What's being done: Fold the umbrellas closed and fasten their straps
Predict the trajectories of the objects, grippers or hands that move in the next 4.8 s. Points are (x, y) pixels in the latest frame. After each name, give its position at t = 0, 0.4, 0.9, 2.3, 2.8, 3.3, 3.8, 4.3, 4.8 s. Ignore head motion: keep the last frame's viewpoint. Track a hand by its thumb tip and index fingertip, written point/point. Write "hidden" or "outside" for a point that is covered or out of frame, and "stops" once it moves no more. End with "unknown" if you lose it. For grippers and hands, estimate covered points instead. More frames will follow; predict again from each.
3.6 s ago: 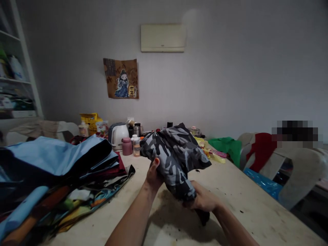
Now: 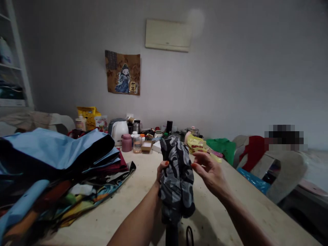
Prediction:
gray camouflage folding umbrella: (176, 185) (185, 186) (180, 183) (193, 173) (193, 170) (195, 164) (203, 170) (198, 168) (197, 170)
left hand: (170, 161)/(174, 162) (179, 166)/(185, 167) (179, 163)/(181, 164) (198, 184)/(189, 172) (193, 182)/(187, 168) (193, 185)/(192, 176) (208, 185)/(201, 185) (204, 185)/(199, 171) (196, 177)/(197, 164)
right hand: (189, 162)/(191, 157) (193, 146)/(195, 145) (186, 179)/(185, 183) (196, 149)/(198, 147) (191, 149)/(196, 148) (194, 151)/(199, 149) (207, 155)/(201, 154) (197, 155)/(198, 155) (195, 162)/(192, 158)

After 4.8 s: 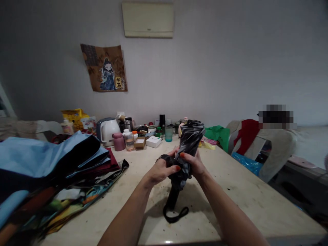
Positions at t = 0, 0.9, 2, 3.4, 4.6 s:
gray camouflage folding umbrella: (183, 161) (184, 169) (184, 169) (187, 176) (178, 169)
left hand: (182, 168)/(184, 154) (182, 184)/(184, 169) (189, 191)/(186, 175) (177, 204)/(196, 200) (177, 188)/(190, 184)
right hand: (180, 153)/(179, 149) (184, 158)/(178, 153) (177, 156)/(177, 148) (188, 190)/(165, 180) unknown

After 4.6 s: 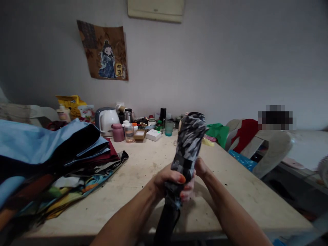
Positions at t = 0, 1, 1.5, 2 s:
left hand: (183, 183)/(195, 179) (183, 163)/(179, 160) stops

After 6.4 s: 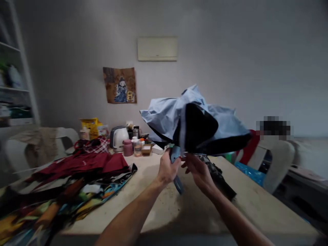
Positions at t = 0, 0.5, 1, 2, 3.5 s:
light blue folding umbrella with black lining: (190, 125) (184, 133) (183, 115) (194, 40) (164, 139)
left hand: (179, 157)/(176, 155) (179, 168)/(174, 159) (177, 160)/(174, 151) (193, 134)/(189, 134) (170, 153)/(168, 152)
right hand: (185, 160)/(182, 155) (173, 152)/(174, 152) unknown

